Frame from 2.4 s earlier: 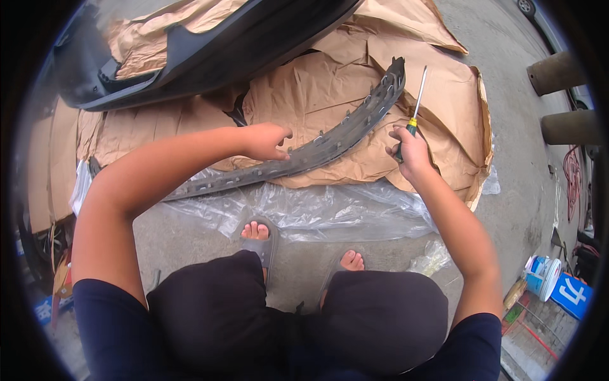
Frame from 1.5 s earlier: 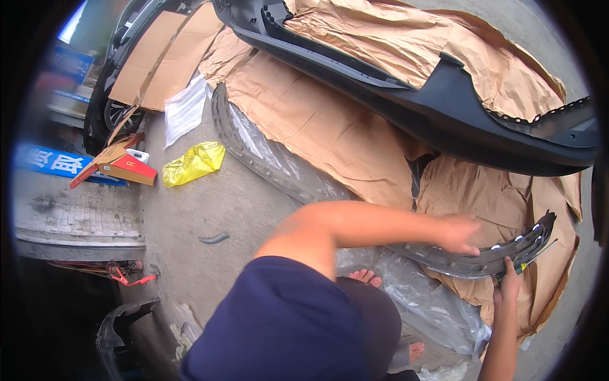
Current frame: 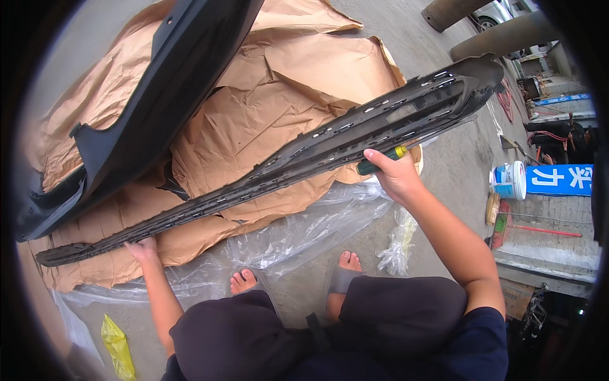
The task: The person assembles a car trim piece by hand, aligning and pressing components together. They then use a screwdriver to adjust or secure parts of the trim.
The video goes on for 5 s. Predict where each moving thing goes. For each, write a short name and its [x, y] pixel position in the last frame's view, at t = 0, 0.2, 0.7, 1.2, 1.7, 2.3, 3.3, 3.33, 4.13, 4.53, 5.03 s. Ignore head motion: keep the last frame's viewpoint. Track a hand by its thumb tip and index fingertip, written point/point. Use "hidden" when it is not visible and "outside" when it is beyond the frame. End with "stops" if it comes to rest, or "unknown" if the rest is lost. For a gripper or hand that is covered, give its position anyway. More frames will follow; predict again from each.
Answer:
long dark car trim piece: [271, 174] [281, 174] [291, 182] [297, 175] [296, 175] [298, 176] [260, 193] [259, 193] [276, 189] [287, 184] [288, 183]
green and yellow screwdriver: [400, 152] [399, 154] [422, 172] [446, 231] [501, 268] [502, 249] [456, 256] [453, 255] [421, 251] [429, 248] [417, 223]
left hand: [123, 234]/[132, 226] [131, 244]/[119, 239] [353, 125]/[365, 146] [365, 105]/[392, 155] [371, 103]/[396, 144] [372, 108]/[391, 142] [382, 137]/[395, 167] [383, 136]/[395, 164] [376, 142]/[385, 165] [372, 137]/[380, 161] [370, 143]/[376, 167]
right hand: [366, 152]/[366, 134] [365, 155]/[366, 136] [381, 171]/[382, 155] [428, 243]/[432, 219] [530, 295]/[558, 258] [517, 342]/[574, 298] [509, 333]/[553, 281] [507, 329]/[552, 281] [432, 321]/[469, 328] [438, 321]/[483, 307] [421, 295]/[472, 261]

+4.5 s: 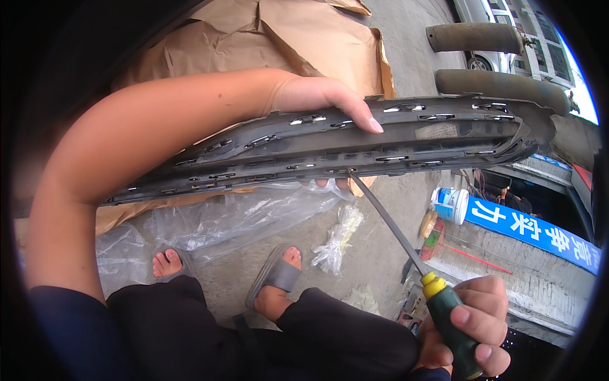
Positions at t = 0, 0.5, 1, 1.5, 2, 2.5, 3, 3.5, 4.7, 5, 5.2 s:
long dark car trim piece: [247, 160] [247, 158] [246, 131] [239, 123] [242, 128] [239, 142] [241, 136] [241, 140] [236, 146] [238, 164] [231, 164]
green and yellow screwdriver: [432, 284] [432, 257] [379, 276] [368, 272] [357, 268] [378, 245] [363, 270] [371, 255] [377, 214] [387, 179] [390, 147]
left hand: [373, 131]/[364, 159] [369, 138]/[357, 165] [377, 108]/[362, 124] [380, 88]/[371, 97] [374, 100]/[363, 108] [362, 108]/[353, 133] [364, 101]/[357, 119] [351, 117]/[344, 136] [338, 129]/[333, 154] [336, 142]/[330, 162] [337, 135]/[333, 157]
right hand: [435, 359]/[489, 349] [429, 338]/[490, 309] [377, 325]/[379, 344] [360, 311]/[357, 319] [347, 307]/[347, 321] [359, 323]/[391, 308] [358, 312]/[358, 314] [375, 282]/[363, 257] [404, 251]/[384, 211] [416, 199]/[396, 162] [398, 164]/[383, 126]

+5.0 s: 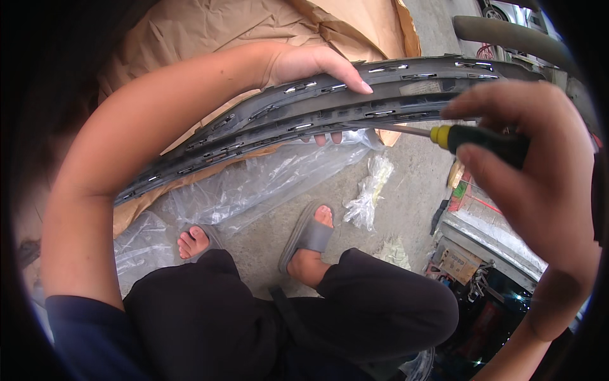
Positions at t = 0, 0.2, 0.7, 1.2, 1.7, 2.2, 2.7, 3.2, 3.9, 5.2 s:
long dark car trim piece: [255, 126] [247, 127] [243, 124] [238, 121] [229, 112] [221, 115] [230, 136] [324, 86] [331, 84] [358, 117]
green and yellow screwdriver: [442, 136] [443, 98] [404, 68] [368, 62] [296, 15] [287, 22] [281, 30] [231, 44] [167, 55] [167, 77]
left hand: [369, 90]/[361, 113] [370, 81]/[364, 107] [358, 71]/[366, 108] [345, 73]/[341, 99] [305, 54]/[298, 72] [302, 77]/[298, 60] [317, 71]/[292, 59] [331, 85]/[293, 65] [318, 119]/[283, 53] [352, 149]/[340, 69]
right hand: [474, 162]/[453, 116] [452, 118]/[432, 71] [438, 67]/[441, 16] outside [266, 19]/[281, 21] [274, 27]/[288, 24] [385, 110]/[373, 110] [349, 82]/[323, 56] [381, 92]/[343, 36] [357, 90]/[310, 45]

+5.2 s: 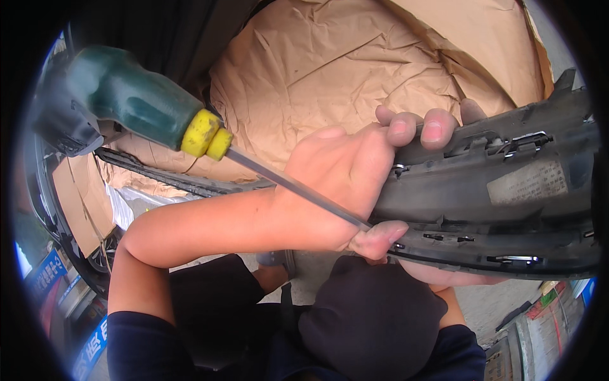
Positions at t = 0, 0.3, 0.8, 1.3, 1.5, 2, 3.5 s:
long dark car trim piece: [419, 200] [424, 181] [408, 160] [364, 159] [342, 162] [336, 168] [367, 170]
green and yellow screwdriver: [207, 136] [216, 107] [228, 213] [237, 181] [61, 255] [382, 72] [386, 71]
left hand: [395, 234]/[401, 137] [394, 222]/[392, 115] [391, 193]/[400, 89] [268, 111]/[280, 183] [60, 131]/[131, 199] [384, 98]/[364, 59] [366, 102]/[352, 60]
right hand: [438, 161]/[398, 88] [468, 186]/[438, 117] [463, 161]/[469, 85] [447, 132]/[459, 97] [447, 131]/[456, 102] [469, 170]/[464, 117] [495, 185]/[413, 85]

